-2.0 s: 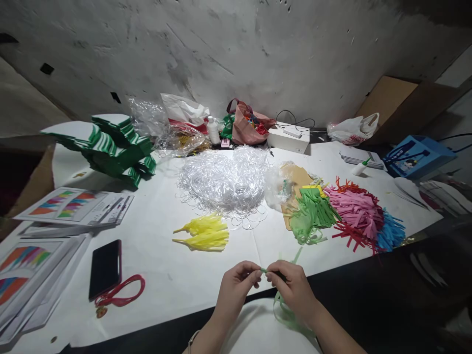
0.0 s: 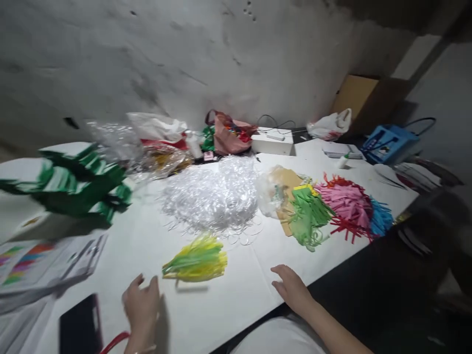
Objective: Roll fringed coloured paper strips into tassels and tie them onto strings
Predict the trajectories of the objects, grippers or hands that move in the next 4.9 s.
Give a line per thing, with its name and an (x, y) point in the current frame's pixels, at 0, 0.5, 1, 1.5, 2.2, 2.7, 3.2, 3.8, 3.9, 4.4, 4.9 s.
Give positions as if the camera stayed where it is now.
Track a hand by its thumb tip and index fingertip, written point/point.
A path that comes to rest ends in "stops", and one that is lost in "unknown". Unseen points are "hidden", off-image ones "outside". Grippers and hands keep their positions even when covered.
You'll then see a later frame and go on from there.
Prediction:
light green fringed paper strip: (306, 230) (305, 229) (308, 236) (300, 253) (302, 247) (301, 247) (300, 246) (304, 249) (303, 249) (307, 238) (307, 245)
left hand: (159, 275)/(151, 273) (293, 235)/(293, 230) (293, 247)/(297, 245) (286, 266)/(283, 255) (294, 259)/(295, 259) (288, 248)/(287, 250) (287, 248)/(286, 244) (294, 255)/(298, 256) (293, 254)/(298, 256) (297, 245)/(295, 246) (302, 242)/(300, 249)
right hand: (278, 279)/(272, 270) (305, 222)/(305, 222) (312, 244)/(304, 241) (309, 268)/(302, 262) (310, 253)/(306, 255) (310, 242)/(307, 244) (306, 254)/(301, 253) (310, 254)/(306, 255) (311, 254)/(306, 255) (311, 244)/(309, 247) (314, 245)/(306, 241)

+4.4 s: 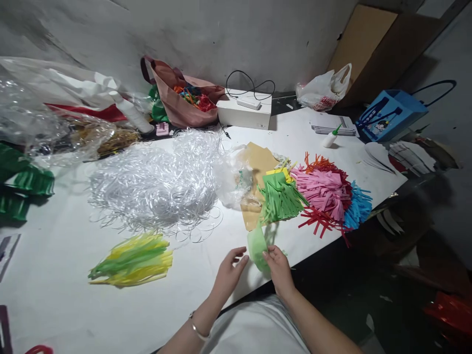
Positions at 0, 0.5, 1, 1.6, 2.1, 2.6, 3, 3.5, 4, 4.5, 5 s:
light green fringed paper strip: (257, 246) (252, 258) (258, 244) (250, 252) (256, 251) (256, 245) (255, 245) (257, 255) stops
left hand: (245, 254)/(246, 251) (249, 253)/(248, 258) (252, 266)/(262, 263) (235, 258)/(242, 248) (241, 258)/(248, 254) (242, 245)/(241, 251) (244, 250)/(245, 248) (247, 261)/(254, 260) (246, 247)/(244, 254) (246, 246)/(245, 249) (248, 257)/(252, 257)
right hand: (263, 251)/(262, 252) (265, 254)/(255, 250) (278, 234)/(266, 228) (260, 257)/(253, 251) (267, 255)/(264, 255) (267, 240)/(269, 244) (267, 247)/(266, 246) (264, 262)/(260, 263) (269, 250)/(266, 251) (264, 255)/(261, 253) (260, 257)/(259, 257)

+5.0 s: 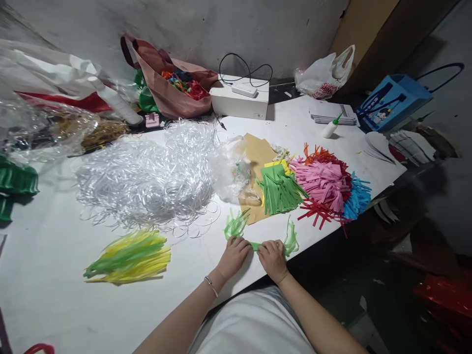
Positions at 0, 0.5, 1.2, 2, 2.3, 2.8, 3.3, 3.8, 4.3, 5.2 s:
light green fringed paper strip: (255, 247) (257, 245) (253, 244) (254, 245) (256, 244) (255, 243) (248, 257) (226, 304) (226, 297) (233, 258)
left hand: (248, 251)/(252, 250) (246, 240)/(245, 243) (247, 246)/(251, 245) (247, 247)/(250, 248) (247, 243)/(248, 248) (251, 247)/(253, 250) (249, 256)/(253, 260) (221, 288)/(223, 292) (201, 291)/(207, 291) (196, 272)/(200, 276)
right hand: (259, 250)/(259, 250) (269, 244)/(269, 248) (256, 246)/(255, 247) (260, 244)/(260, 246) (263, 239)/(264, 242) (259, 245)/(257, 246) (256, 258)/(249, 259) (229, 289)/(219, 292) (218, 289)/(201, 287) (254, 252)/(238, 250)

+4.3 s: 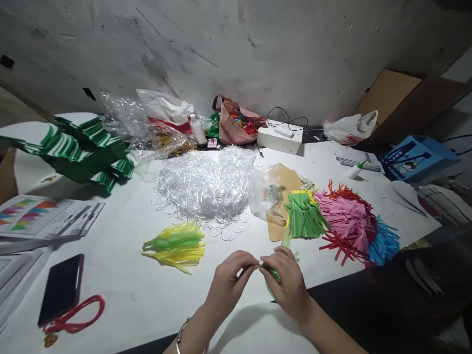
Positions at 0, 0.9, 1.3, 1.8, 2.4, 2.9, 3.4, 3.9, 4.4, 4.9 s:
light green fringed paper strip: (273, 275) (270, 254) (287, 249) (293, 243) (300, 238) (300, 234) (294, 248) (293, 265) (289, 270) (293, 275)
left hand: (254, 266)/(258, 268) (250, 252)/(254, 255) (263, 249)/(268, 249) (281, 217)/(281, 221) (264, 195)/(267, 196) (283, 203)/(281, 205) (283, 230)/(283, 230) (281, 250)/(283, 252) (277, 263)/(282, 265) (279, 272)/(279, 271)
right hand: (267, 268)/(258, 261) (286, 257)/(274, 252) (317, 253)/(308, 241) (294, 228)/(289, 235) (292, 220)/(288, 225) (298, 214)/(292, 217) (293, 233)/(287, 238) (288, 253)/(283, 261) (287, 267)/(284, 272) (286, 269)/(282, 278)

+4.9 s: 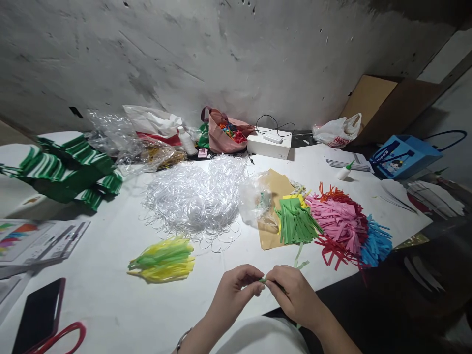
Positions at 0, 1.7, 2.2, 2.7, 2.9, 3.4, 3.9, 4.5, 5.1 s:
light green fringed paper strip: (280, 286) (157, 265) stops
stack of pink fringed paper: (339, 220) (339, 220) (339, 220) (327, 217) (329, 217) (349, 220) (331, 241) (299, 242) (290, 250)
left hand: (262, 285)/(262, 284) (93, 304)/(93, 299) unknown
right hand: (269, 282)/(265, 291) (238, 303)/(235, 294) (319, 251)/(313, 244) (347, 204)/(348, 204) (348, 203)/(348, 203) (376, 223)/(376, 216) (346, 212)/(343, 206) (324, 244)/(320, 243) (311, 211)/(305, 208)

